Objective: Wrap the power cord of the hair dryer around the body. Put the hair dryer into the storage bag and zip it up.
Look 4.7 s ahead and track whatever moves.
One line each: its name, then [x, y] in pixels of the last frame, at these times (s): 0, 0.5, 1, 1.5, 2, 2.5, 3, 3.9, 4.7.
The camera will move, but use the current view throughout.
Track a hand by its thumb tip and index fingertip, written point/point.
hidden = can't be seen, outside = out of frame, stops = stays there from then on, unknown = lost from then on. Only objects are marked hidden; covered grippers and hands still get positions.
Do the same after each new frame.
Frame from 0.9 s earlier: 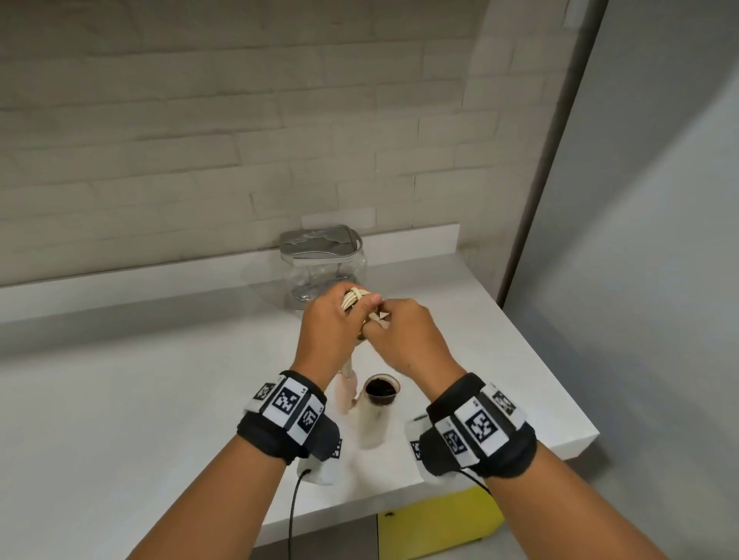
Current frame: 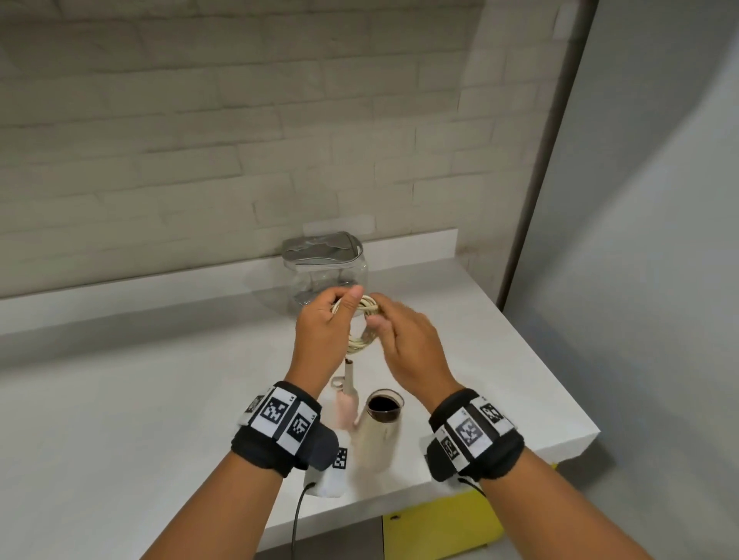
pink hair dryer with cream cord: [372, 427] [340, 376] [359, 368] [368, 356] [340, 345] [357, 364] [371, 400] [388, 379] [354, 342]
clear storage bag with iridescent lid: [323, 272] [323, 272] [323, 272] [323, 272] [323, 272] [323, 272] [323, 269] [345, 336] [353, 351]
left hand: [356, 284]/[363, 297] [350, 305]/[348, 288] [348, 340]/[340, 332] [369, 330]/[362, 313] [343, 312]/[339, 309] [337, 293]/[339, 306] [308, 267]/[313, 245] [350, 299]/[347, 294] [342, 253]/[341, 258]
right hand: [370, 313]/[367, 297] [373, 288]/[367, 284] [396, 283]/[394, 257] [392, 332]/[404, 297] [342, 360]/[345, 317] [355, 343]/[378, 315] [372, 391]/[388, 354] [385, 368]/[396, 326] [343, 346]/[341, 332]

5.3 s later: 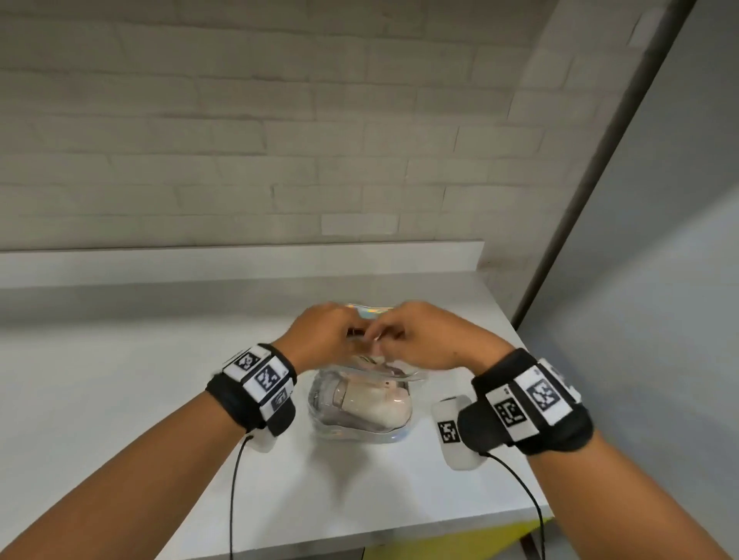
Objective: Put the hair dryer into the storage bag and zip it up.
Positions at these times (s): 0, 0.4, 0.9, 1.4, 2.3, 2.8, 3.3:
left hand: [378, 344]/[375, 334] [321, 307]/[332, 304] [305, 316]/[304, 321] [302, 370]/[299, 376] [383, 340]/[376, 336] [384, 345]/[371, 341] [379, 327]/[361, 333]
right hand: [379, 344]/[366, 344] [358, 336]/[358, 322] [352, 335]/[372, 350] [336, 337]/[368, 347] [397, 325]/[383, 321] [400, 334]/[390, 335] [442, 348]/[430, 352]

